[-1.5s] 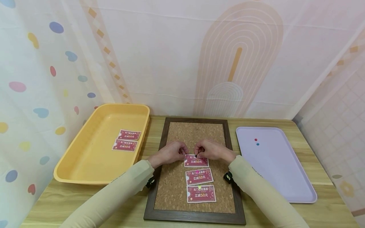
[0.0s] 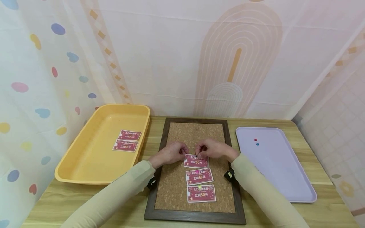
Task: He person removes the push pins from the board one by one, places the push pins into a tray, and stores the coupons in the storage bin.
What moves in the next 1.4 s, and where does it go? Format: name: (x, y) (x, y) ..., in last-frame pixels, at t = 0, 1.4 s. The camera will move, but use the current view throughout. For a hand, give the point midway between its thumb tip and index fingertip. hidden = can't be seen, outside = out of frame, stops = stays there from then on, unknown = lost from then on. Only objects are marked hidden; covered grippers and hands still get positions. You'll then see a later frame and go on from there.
pink coupon: (196, 161) (189, 150)
black push pin: (197, 156) (217, 143)
left hand: (178, 155) (171, 145)
right hand: (190, 155) (209, 142)

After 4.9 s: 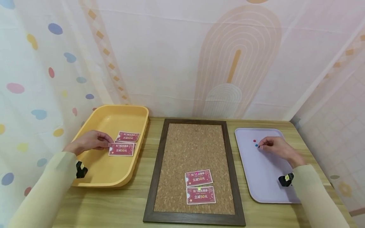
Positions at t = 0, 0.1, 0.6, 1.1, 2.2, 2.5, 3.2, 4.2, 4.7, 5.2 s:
left hand: (105, 145) (105, 145) (107, 146) (108, 137) (147, 137) (157, 145) (172, 160) (179, 171) (180, 173) (180, 175)
right hand: (250, 147) (250, 147) (249, 148) (251, 146) (240, 142) (232, 146) (213, 154) (195, 166) (190, 169) (189, 172)

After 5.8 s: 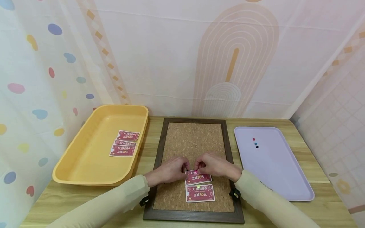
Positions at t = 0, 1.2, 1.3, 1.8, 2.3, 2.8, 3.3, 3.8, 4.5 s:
pink coupon: (198, 177) (197, 177) (197, 177) (197, 176) (194, 172) (194, 168) (190, 162) (183, 158) (164, 151)
pink push pin: (196, 172) (196, 171) (196, 171) (197, 170) (201, 165) (207, 161) (215, 156) (223, 153) (240, 147)
left hand: (180, 173) (180, 171) (179, 171) (179, 170) (177, 165) (176, 160) (172, 155) (164, 152) (144, 147)
right hand: (189, 171) (188, 172) (188, 172) (189, 170) (193, 164) (198, 159) (207, 155) (215, 152) (232, 148)

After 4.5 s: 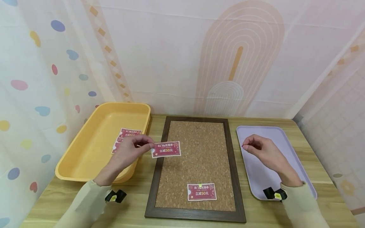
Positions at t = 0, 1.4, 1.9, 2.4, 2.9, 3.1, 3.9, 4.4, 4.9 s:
pink coupon: (166, 149) (126, 143) (123, 144) (123, 145) (122, 146) (123, 147) (123, 152) stops
pink push pin: (242, 146) (269, 145) (270, 146) (267, 148) (263, 149) (262, 150) (262, 150) hidden hidden
left hand: (146, 145) (110, 137) (107, 137) (107, 139) (107, 142) (107, 142) (109, 139) (117, 132) (131, 134)
right hand: (234, 147) (260, 145) (260, 145) (258, 147) (254, 149) (253, 150) (254, 150) (250, 146) (243, 144)

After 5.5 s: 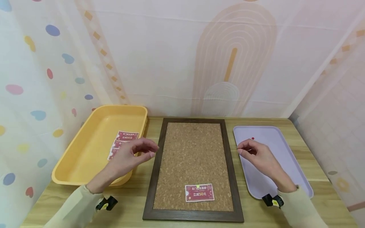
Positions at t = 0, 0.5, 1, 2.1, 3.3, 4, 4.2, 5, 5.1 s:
left hand: (148, 151) (162, 167) (172, 182) (180, 188) stops
right hand: (229, 150) (219, 155) (207, 162) (191, 180) (191, 186) stops

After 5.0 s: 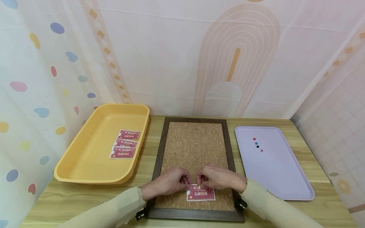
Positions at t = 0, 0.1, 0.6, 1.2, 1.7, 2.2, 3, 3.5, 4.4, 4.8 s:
pink coupon: (201, 193) (201, 193) (201, 193) (200, 193) (198, 190) (192, 183) (171, 159) (154, 151) (128, 145) (124, 143)
yellow push pin: (199, 187) (200, 187) (199, 186) (201, 186) (207, 173) (215, 164) (237, 153) (250, 152) (263, 150) (268, 151)
left hand: (181, 185) (181, 185) (181, 185) (181, 184) (179, 181) (175, 173) (151, 153) (133, 145) (109, 138) (107, 136)
right hand: (193, 185) (193, 185) (192, 185) (194, 185) (200, 172) (207, 163) (228, 153) (241, 152) (255, 150) (259, 151)

